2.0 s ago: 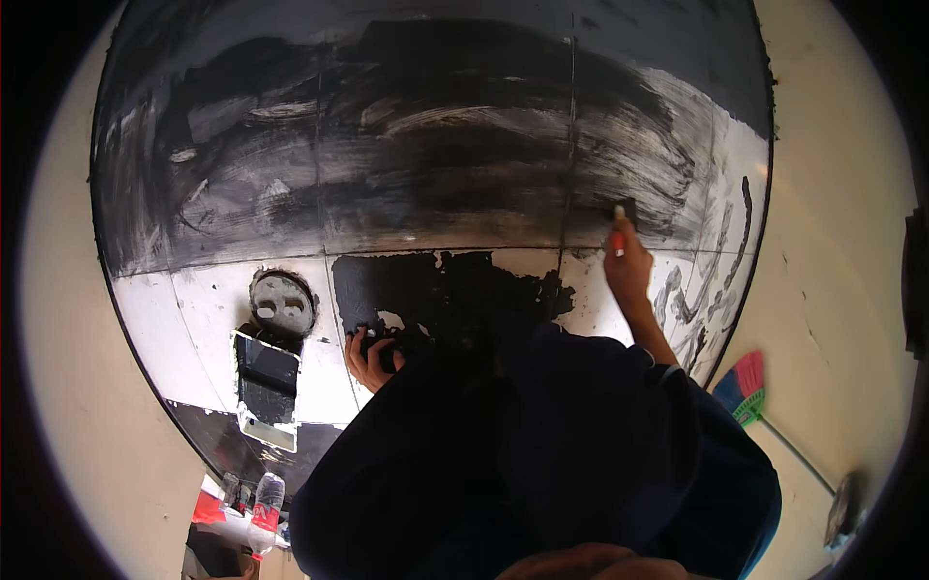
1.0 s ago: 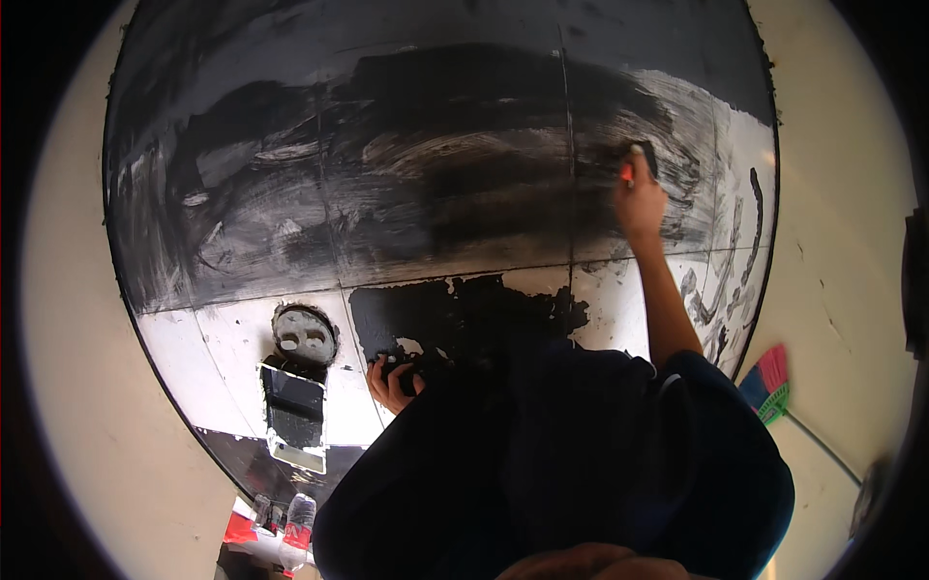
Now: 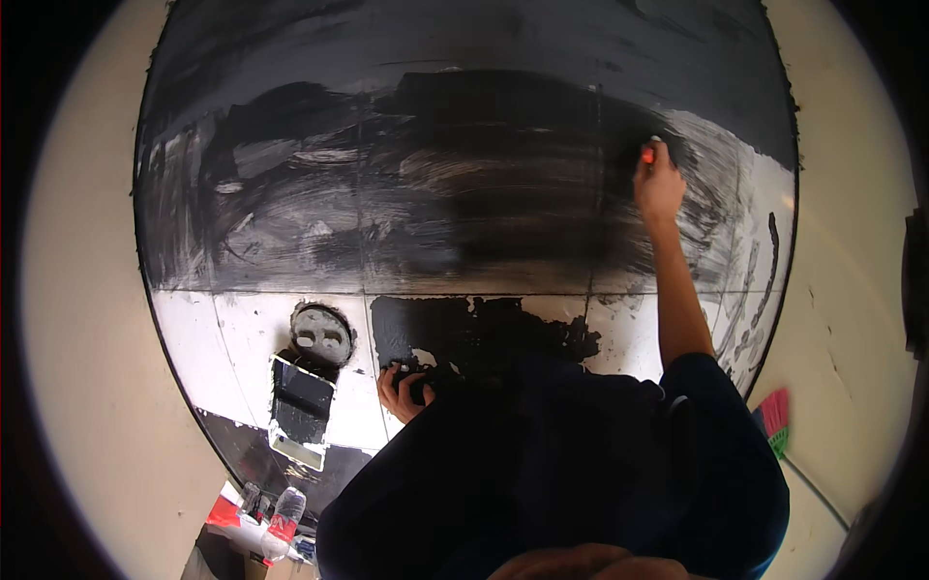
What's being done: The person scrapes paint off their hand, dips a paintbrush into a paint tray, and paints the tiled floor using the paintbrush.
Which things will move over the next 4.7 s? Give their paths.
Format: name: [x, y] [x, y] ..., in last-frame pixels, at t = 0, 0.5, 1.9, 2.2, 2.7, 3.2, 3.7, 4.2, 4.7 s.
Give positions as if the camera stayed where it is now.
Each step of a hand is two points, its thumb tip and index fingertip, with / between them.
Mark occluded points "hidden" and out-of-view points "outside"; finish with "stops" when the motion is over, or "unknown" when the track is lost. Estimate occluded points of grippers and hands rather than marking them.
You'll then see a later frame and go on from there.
paintbrush with orange-tipped handle: [652, 149] [406, 107] [748, 154] [642, 96] [622, 101] [658, 123] [624, 157] [638, 186] [322, 331]
left hand: [425, 388]/[418, 378] [427, 391]/[424, 382] [423, 387]/[416, 380] [421, 388]/[412, 382] [416, 388]/[403, 379] [411, 386]/[394, 373] [412, 385]/[392, 375] [419, 384]/[398, 372] [421, 383]/[398, 370]
right hand: [644, 156]/[651, 146] [403, 102]/[405, 102] [749, 140]/[749, 143] [639, 102]/[644, 92] [628, 95]/[624, 96] [655, 134]/[662, 119] [638, 153]/[633, 150] [631, 190]/[635, 184] [315, 328]/[318, 318]

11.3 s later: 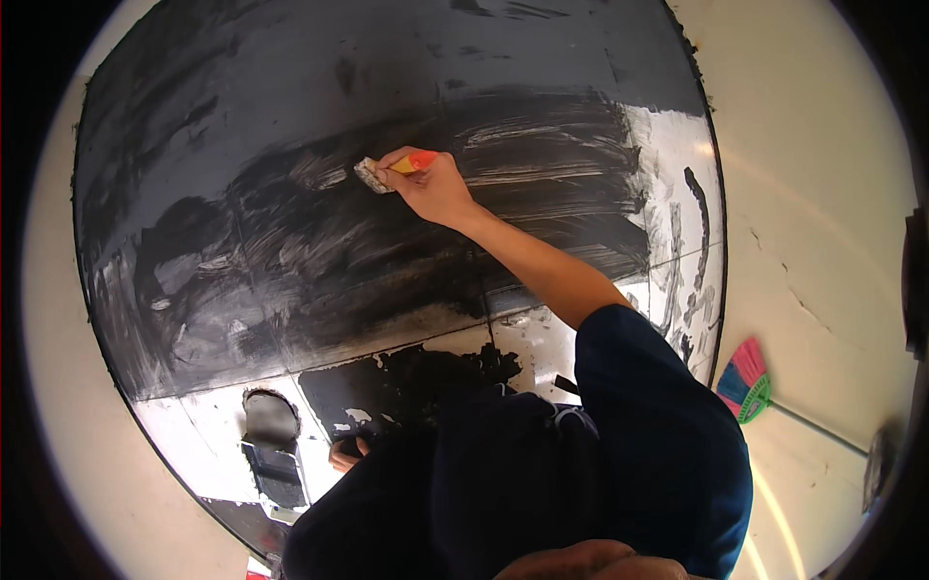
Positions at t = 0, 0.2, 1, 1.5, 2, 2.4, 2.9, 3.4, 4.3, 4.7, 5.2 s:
paintbrush with orange-tipped handle: [392, 168] [547, 133] [342, 194] [512, 208] [374, 236] [394, 146] [396, 140] [347, 206] [269, 228] [267, 318] [288, 368]
right hand: [395, 166]/[394, 163] [544, 130]/[539, 129] [341, 193]/[341, 189] [512, 209]/[516, 202] [368, 229]/[370, 223] [394, 149]/[395, 138] [387, 135]/[388, 133] [355, 214]/[345, 202] [273, 228]/[257, 218] [267, 326]/[264, 319] [293, 363]/[279, 363]

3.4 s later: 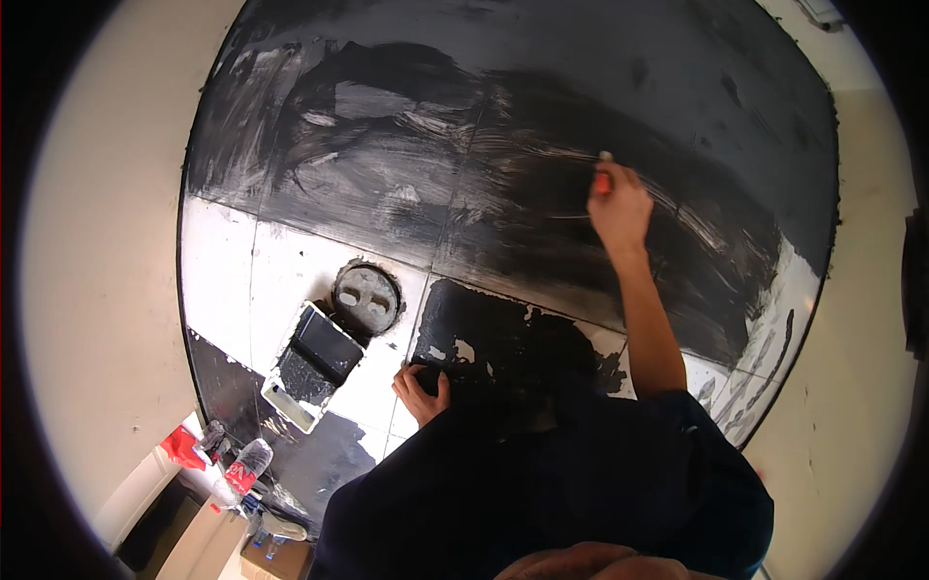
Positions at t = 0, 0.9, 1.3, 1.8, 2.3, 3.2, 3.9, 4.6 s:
paintbrush with orange-tipped handle: [602, 173] [535, 136] [472, 207] [449, 266] [513, 77] [550, 98] [631, 140] [688, 260]
right hand: [604, 183]/[604, 168] [538, 139]/[530, 120] [467, 214]/[464, 205] [457, 264]/[444, 255] [512, 93]/[501, 80] [551, 97]/[547, 91] [628, 141]/[640, 138] [676, 250]/[678, 249]

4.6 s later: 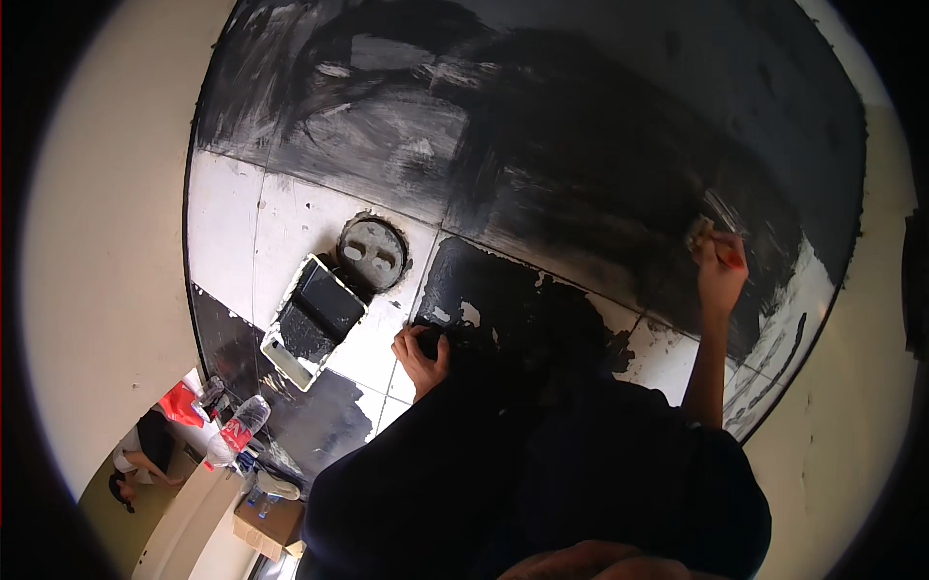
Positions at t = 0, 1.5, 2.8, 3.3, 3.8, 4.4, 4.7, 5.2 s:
paintbrush with orange-tipped handle: [713, 244] [503, 218] [753, 265] [654, 176] [786, 254] [807, 237] [775, 247] [755, 290]
left hand: [441, 338]/[425, 329] [446, 339]/[428, 326] [439, 336]/[423, 326] [423, 333]/[407, 325] unknown
right hand: [701, 231]/[704, 231] [504, 221]/[507, 219] [744, 258]/[751, 256] [650, 171]/[652, 165] [778, 254]/[789, 246] [808, 229]/[806, 230] [770, 254]/[779, 243] [756, 291]/[757, 287]

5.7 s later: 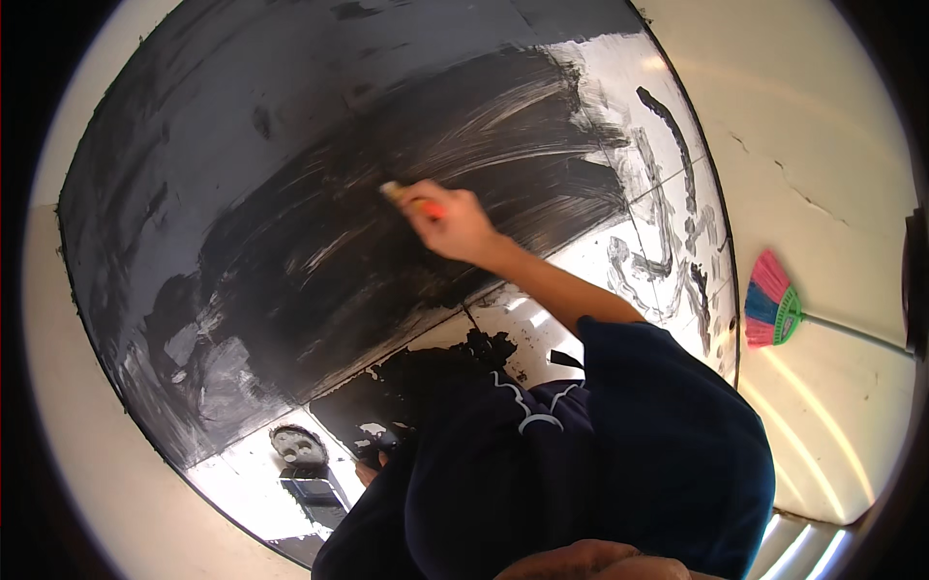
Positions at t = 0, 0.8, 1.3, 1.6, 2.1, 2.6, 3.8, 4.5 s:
paintbrush with orange-tipped handle: [411, 202] [473, 130] [624, 162] [533, 217] [645, 210] [427, 317] [365, 364] [300, 492]
left hand: [379, 452]/[363, 458] [381, 454]/[364, 460] [378, 448]/[360, 454] [377, 445]/[358, 450] [377, 443]/[359, 448] [375, 443]/[356, 447] [366, 484]/[362, 479] [426, 489]/[413, 493]
right hand: [408, 210]/[408, 199] [479, 143]/[472, 126] [626, 154]/[623, 154] [535, 224]/[529, 215] [646, 210]/[645, 207] [437, 332]/[430, 327] [371, 365]/[367, 360] [303, 494]/[296, 492]

